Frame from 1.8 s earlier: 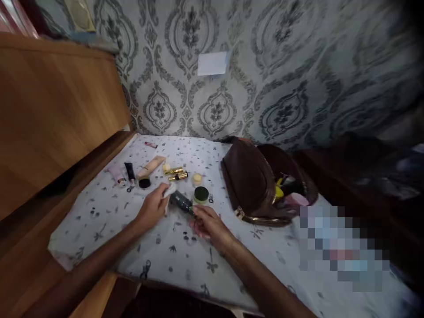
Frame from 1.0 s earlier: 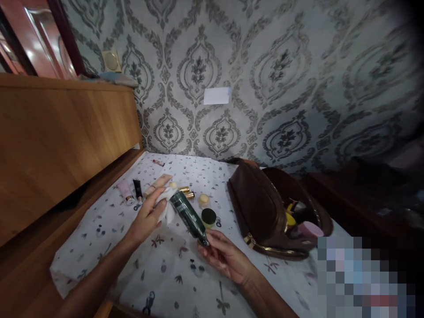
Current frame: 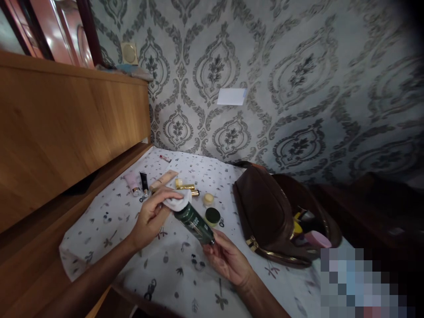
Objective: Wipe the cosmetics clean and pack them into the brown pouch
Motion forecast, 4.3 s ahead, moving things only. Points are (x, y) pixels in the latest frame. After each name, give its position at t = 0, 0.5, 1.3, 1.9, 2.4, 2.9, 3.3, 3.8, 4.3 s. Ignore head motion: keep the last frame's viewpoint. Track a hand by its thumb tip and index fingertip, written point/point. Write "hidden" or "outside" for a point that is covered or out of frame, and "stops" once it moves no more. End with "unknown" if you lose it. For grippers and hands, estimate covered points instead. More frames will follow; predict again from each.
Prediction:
dark green cosmetic tube: (195, 223) (190, 215) (227, 214) (220, 223) (220, 221) (278, 226) (403, 213) (318, 196) (274, 190)
white wipe: (177, 201) (176, 201) (193, 235) (191, 244) (194, 232) (215, 238) (290, 217) (271, 218) (270, 217)
left hand: (173, 202)/(181, 198) (178, 199)/(179, 198) (195, 237)/(191, 235) (201, 231)/(196, 233) (197, 236)/(199, 223) (228, 232)/(223, 237) (266, 207)/(301, 211) (249, 209)/(282, 208) (247, 211)/(282, 208)
right hand: (212, 233)/(208, 231) (206, 238)/(197, 227) (214, 227)/(211, 223) (225, 224)/(219, 208) (223, 220)/(219, 217) (279, 233)/(264, 213) (406, 220)/(392, 212) (323, 205)/(317, 190) (278, 199)/(269, 187)

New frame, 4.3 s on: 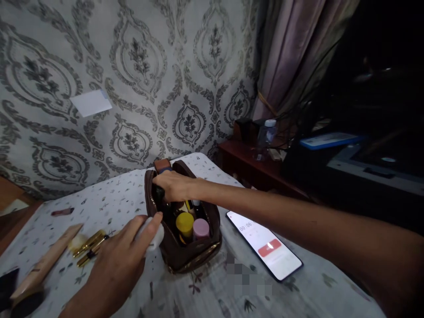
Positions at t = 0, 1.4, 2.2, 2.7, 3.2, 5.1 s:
white wipe: (154, 234) (156, 232) (55, 275) outside outside outside
left hand: (126, 249)/(160, 215) (128, 250)/(162, 212) (55, 276)/(73, 241) outside outside outside
right hand: (164, 200)/(156, 190) (165, 197)/(156, 191) (134, 284)/(129, 288) (109, 274)/(109, 263) (114, 276)/(114, 258) outside

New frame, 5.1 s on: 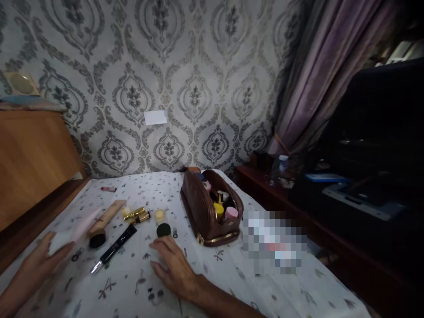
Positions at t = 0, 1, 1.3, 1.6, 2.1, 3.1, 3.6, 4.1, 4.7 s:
white wipe: (60, 244) (152, 270) (118, 272) (113, 265) (114, 260) (121, 285) (120, 277) (131, 256) (140, 244)
pink cosmetic tube: (85, 225) (138, 272) (141, 272) (138, 272) (136, 270) (144, 271) (146, 266) (149, 251) (150, 261)
left hand: (74, 238)/(67, 243) (150, 265)/(149, 267) (119, 255)/(118, 264) (109, 256)/(116, 254) (109, 251)/(115, 252) (134, 238)/(133, 261) (131, 232)/(136, 243) (130, 239)/(138, 229) (139, 246)/(144, 246)
right hand: (154, 265)/(147, 247) (152, 285)/(153, 270) (149, 288)/(151, 268) (150, 283)/(150, 265) (136, 281)/(136, 268) (145, 281)/(141, 260) (142, 279)/(139, 258) (146, 258)/(144, 255) (144, 272)/(143, 254)

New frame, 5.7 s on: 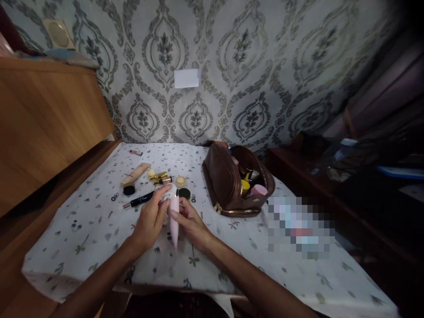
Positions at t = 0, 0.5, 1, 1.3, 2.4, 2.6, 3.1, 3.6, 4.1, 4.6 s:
white wipe: (169, 195) (159, 220) (172, 218) (184, 221) (159, 223) (142, 222) (175, 225) (148, 218) (176, 224) (158, 213)
pink cosmetic tube: (174, 219) (171, 218) (178, 220) (179, 221) (171, 225) (166, 223) (167, 223) (167, 222) (167, 221) (171, 218)
left hand: (167, 200)/(170, 187) (157, 222)/(164, 214) (168, 220)/(177, 212) (178, 223)/(185, 216) (154, 225)/(162, 217) (140, 222)/(145, 217) (167, 232)/(178, 222) (144, 221)/(150, 211) (170, 227)/(178, 218) (154, 213)/(160, 206)
right hand: (172, 213)/(171, 205) (175, 220)/(178, 213) (187, 223)/(188, 215) (187, 228)/(190, 222) (182, 231)/(182, 224) (182, 230)/(181, 223) (181, 231)/(184, 228) (182, 227)/(182, 222) (181, 231)/(178, 224) (184, 224)/(179, 221)

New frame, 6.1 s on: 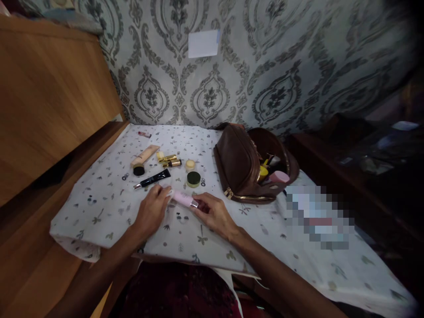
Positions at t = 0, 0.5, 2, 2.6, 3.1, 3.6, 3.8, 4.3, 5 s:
white wipe: (169, 194) (166, 188) (165, 189) hidden hidden (249, 192) (262, 174) (261, 176) (258, 178)
pink cosmetic tube: (182, 199) (183, 195) (183, 194) (185, 192) (210, 196) (359, 211) outside (309, 142) (260, 149)
left hand: (170, 196)/(174, 190) (165, 184)/(169, 177) (173, 179)/(169, 173) unknown
right hand: (192, 207)/(190, 200) (192, 201)/(194, 204) (194, 225)/(186, 209) (185, 221)/(188, 202) (199, 218)/(206, 195) (397, 216)/(339, 194) outside/(402, 168) (311, 140)/(303, 147) (263, 148)/(260, 150)

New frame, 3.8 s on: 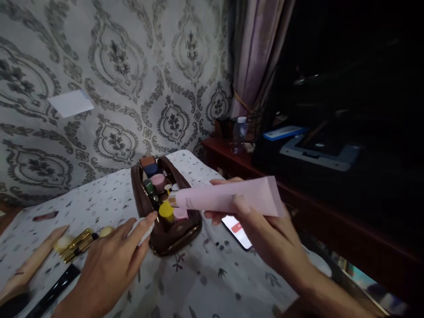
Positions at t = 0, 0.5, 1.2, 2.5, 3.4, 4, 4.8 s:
white wipe: (144, 231) (147, 232) (150, 233) hidden (43, 299) outside outside
pink cosmetic tube: (225, 197) (166, 179) (150, 190) (152, 187) (145, 197) stops
slim black cosmetic tube: (56, 291) (56, 291) (56, 291) (56, 291) (78, 273) (90, 290) (99, 312)
left hand: (144, 236)/(155, 214) (140, 237)/(153, 218) (139, 236)/(152, 217) (115, 291)/(134, 260) (42, 309)/(42, 305) outside (42, 317)/outside
right hand: (232, 197)/(211, 187) (159, 180)/(161, 187) (151, 190)/(149, 194) (151, 189)/(148, 187) outside outside outside/(50, 315)

